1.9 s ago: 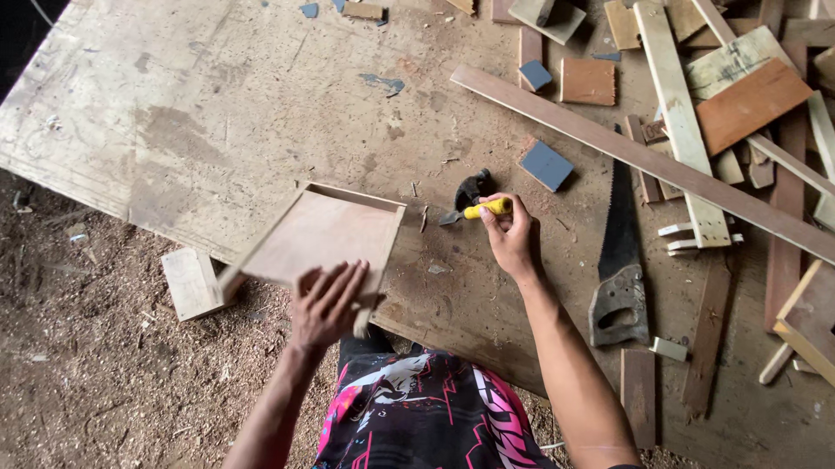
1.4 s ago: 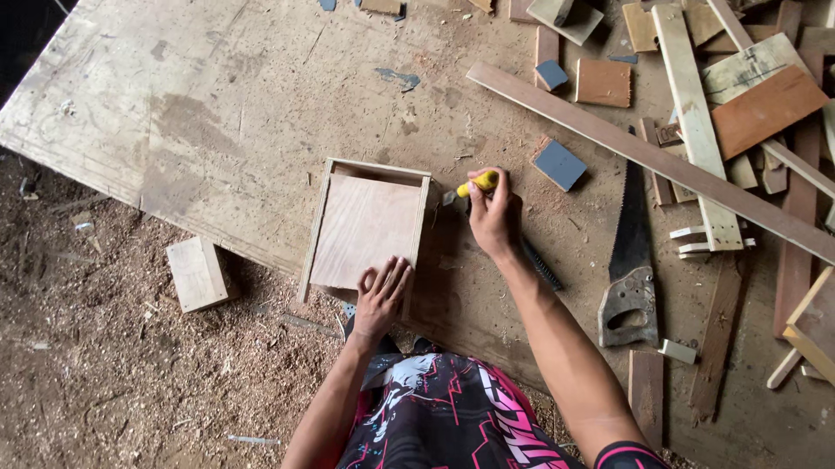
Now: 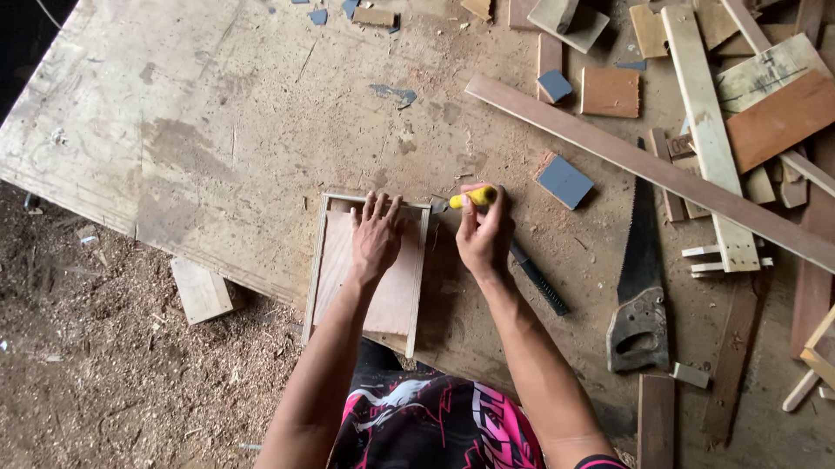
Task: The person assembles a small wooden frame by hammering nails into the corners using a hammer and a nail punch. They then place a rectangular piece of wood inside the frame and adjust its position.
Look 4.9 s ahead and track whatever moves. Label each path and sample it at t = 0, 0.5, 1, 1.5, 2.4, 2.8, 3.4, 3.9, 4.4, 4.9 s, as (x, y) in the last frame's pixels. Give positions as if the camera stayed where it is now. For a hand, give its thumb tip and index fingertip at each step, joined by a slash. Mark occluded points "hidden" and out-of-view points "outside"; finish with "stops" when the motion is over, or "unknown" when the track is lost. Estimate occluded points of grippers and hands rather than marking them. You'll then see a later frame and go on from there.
small wooden drawer frame with panel: (369, 268) (369, 270) (369, 269) (339, 249) (357, 203) (352, 195) stops
yellow-handled chisel: (463, 199) (461, 203) (500, 240) (516, 239) (446, 227) (440, 222) stops
left hand: (405, 219)/(397, 192) (405, 228)/(401, 194) (373, 335)/(379, 297) (355, 273)/(365, 266) (416, 211)/(407, 146) (435, 246)/(423, 162) (439, 251)/(425, 168) (454, 230)/(424, 159) (450, 228)/(429, 162) (450, 239)/(428, 164)
right hand: (464, 193)/(468, 186) (462, 194)/(466, 187) (511, 236)/(516, 229) (529, 235)/(535, 226) (439, 222)/(449, 216) (434, 220)/(442, 213) (432, 218)/(443, 209) (426, 226)/(432, 213) (438, 218)/(437, 209) (436, 221)/(444, 210)

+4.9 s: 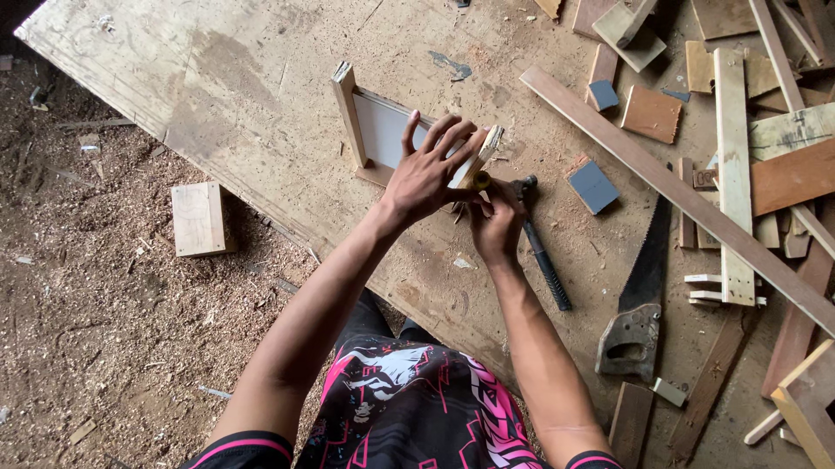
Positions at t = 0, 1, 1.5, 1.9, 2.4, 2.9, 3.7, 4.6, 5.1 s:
black claw hammer: (535, 244) (535, 244) (535, 244) (535, 244) (535, 244) (535, 244) (532, 240) (489, 207) (489, 207)
right hand: (470, 189)/(484, 177) (472, 189)/(477, 172) (470, 188)/(475, 175) (461, 195)/(464, 188) (469, 197)/(465, 188) (467, 199)/(462, 192) (530, 247)/(539, 242) (468, 188)/(469, 182) (470, 191)/(478, 182)

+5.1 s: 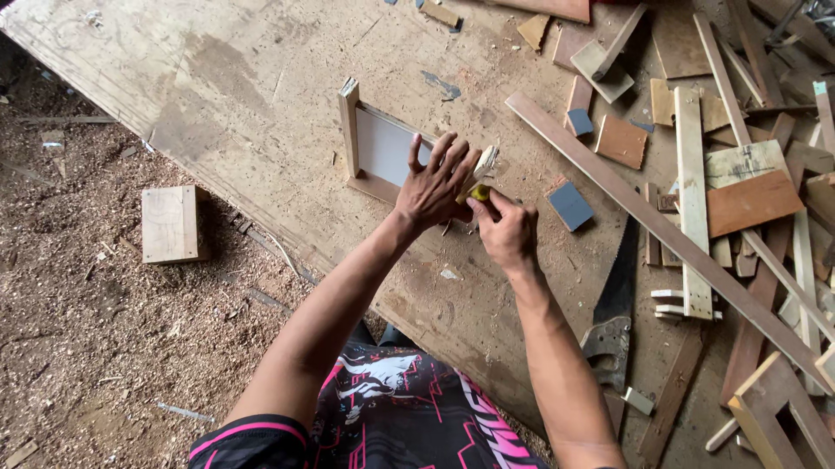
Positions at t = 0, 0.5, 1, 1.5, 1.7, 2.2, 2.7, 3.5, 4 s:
black claw hammer: (522, 208) (522, 208) (522, 208) (522, 208) (522, 208) (533, 242) (554, 238) (570, 224) (519, 260)
left hand: (476, 214)/(476, 144) (479, 193)/(476, 147) (475, 184)/(474, 150) (473, 185)/(476, 146) (477, 214)/(473, 149) (480, 220)/(476, 150) (478, 215)/(475, 152) (476, 217)/(476, 153) (474, 186)/(476, 149)
right hand: (474, 199)/(480, 191) (473, 200)/(479, 192) (467, 203)/(475, 197) (468, 204)/(476, 197) (527, 196)/(508, 202) (528, 257)/(528, 260) (547, 253)/(546, 265) (568, 249)/(557, 262) (514, 252)/(529, 256)

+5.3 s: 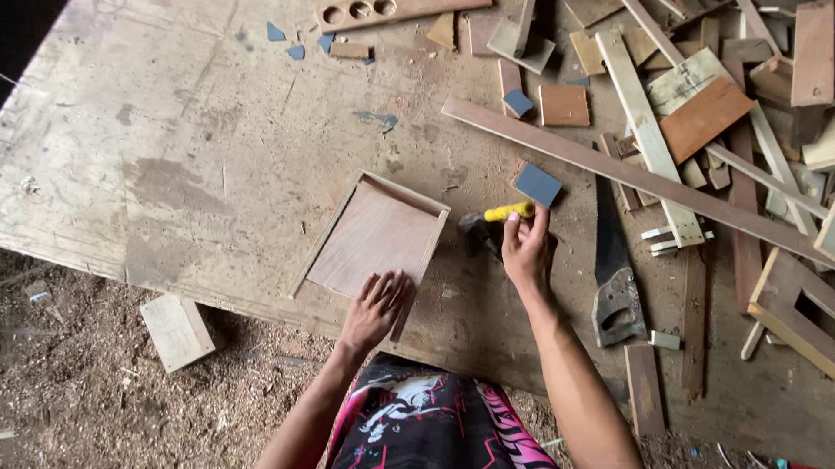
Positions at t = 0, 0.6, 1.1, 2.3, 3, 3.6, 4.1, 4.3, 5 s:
small wooden drawer frame with panel: (372, 244) (369, 261) (375, 258) (370, 266) (373, 260) (379, 263) (372, 259) stops
yellow-handled chisel: (500, 214) (480, 211) (490, 211) (474, 218) (475, 212) (481, 204) (477, 201) (478, 204) (477, 236)
black claw hammer: (493, 248) (493, 248) (499, 270) (557, 236) (546, 245) (549, 236) (539, 236) (534, 235) (528, 256)
left hand: (389, 301)/(409, 277) (471, 228)/(484, 202) (485, 222)/(491, 210) (480, 227)/(489, 215) (481, 218)/(484, 211) (486, 212)/(489, 200) (479, 210)/(484, 196) (481, 211)/(489, 197) (456, 240)/(485, 228)
right hand: (513, 216)/(528, 199) (474, 222)/(482, 203) (496, 280)/(506, 266) (555, 249)/(548, 266) (544, 257)/(545, 269) (544, 250)/(541, 263) (534, 249)/(536, 264) (530, 250)/(531, 263) (527, 270)/(531, 280)

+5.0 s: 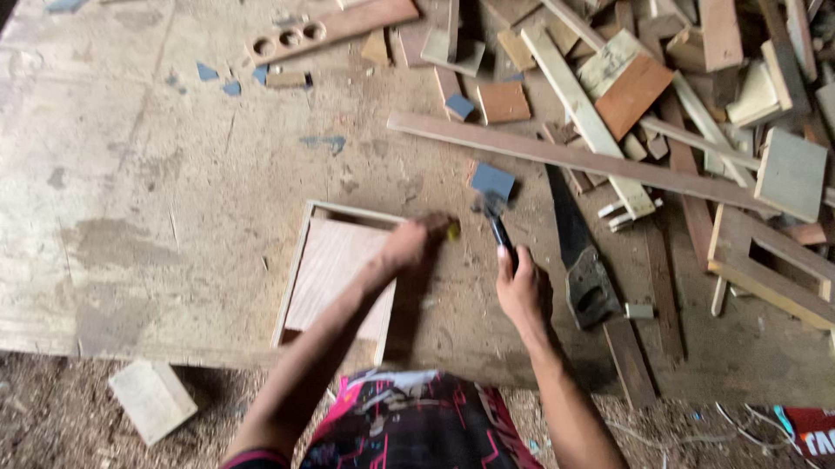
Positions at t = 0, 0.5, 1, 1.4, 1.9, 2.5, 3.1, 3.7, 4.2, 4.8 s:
small wooden drawer frame with panel: (342, 275) (342, 275) (342, 275) (351, 275) (359, 251) (374, 201) (343, 246) (360, 248) (379, 258) (379, 261)
yellow-handled chisel: (450, 231) (464, 261) stops
black claw hammer: (502, 241) (513, 268) (519, 269) (516, 271) stops
left hand: (431, 239)/(457, 222) (458, 309)/(481, 293) (437, 315)/(450, 293) (333, 338)/(355, 289) (367, 297)/(373, 279) (345, 192)/(340, 183) (298, 283)/(312, 292) (333, 294)/(338, 294) (369, 309)/(378, 322) (337, 294)/(326, 298)
right hand: (503, 254)/(509, 263) (510, 275)/(517, 271) (517, 281)/(525, 269) (513, 283)/(521, 270) stops

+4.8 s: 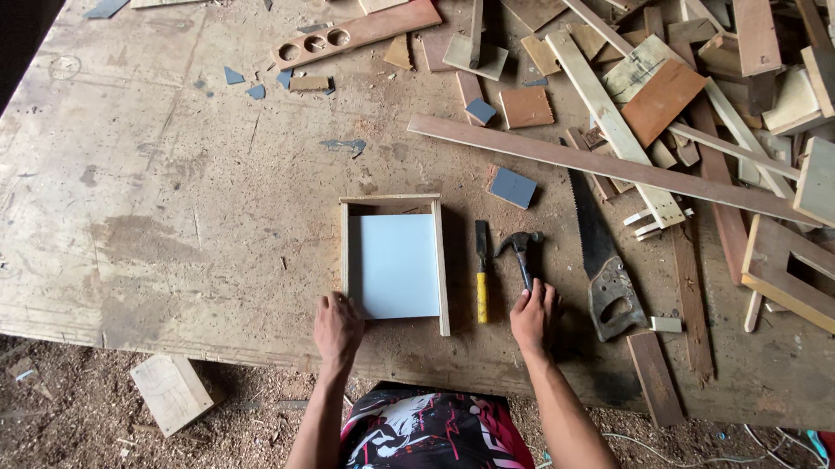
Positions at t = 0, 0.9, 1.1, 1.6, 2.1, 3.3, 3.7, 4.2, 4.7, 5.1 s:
small wooden drawer frame with panel: (394, 263) (395, 265) (389, 271) (367, 269) (381, 282) (419, 227) stops
rectangular wooden piece with attached stick: (475, 56) (475, 56) (475, 56) (475, 56) (475, 56) (475, 56) (451, 61) (443, 128) (429, 220) (437, 251)
left hand: (352, 296)/(340, 299) (351, 298)/(346, 310) (350, 312)/(346, 322) (332, 321)/(330, 335) (339, 321)/(334, 330) (403, 120)/(402, 125) (423, 75)/(419, 75) (407, 147)/(405, 149) (389, 235)/(388, 234) (396, 250)/(387, 258)
right hand: (526, 291)/(534, 279) (466, 299)/(476, 283) (438, 306)/(450, 287) (423, 301)/(442, 295) (426, 309)/(446, 322) (475, 101)/(475, 115) (476, 88)/(480, 98) (466, 162)/(463, 173) (455, 253)/(464, 253) (468, 282)/(471, 277)

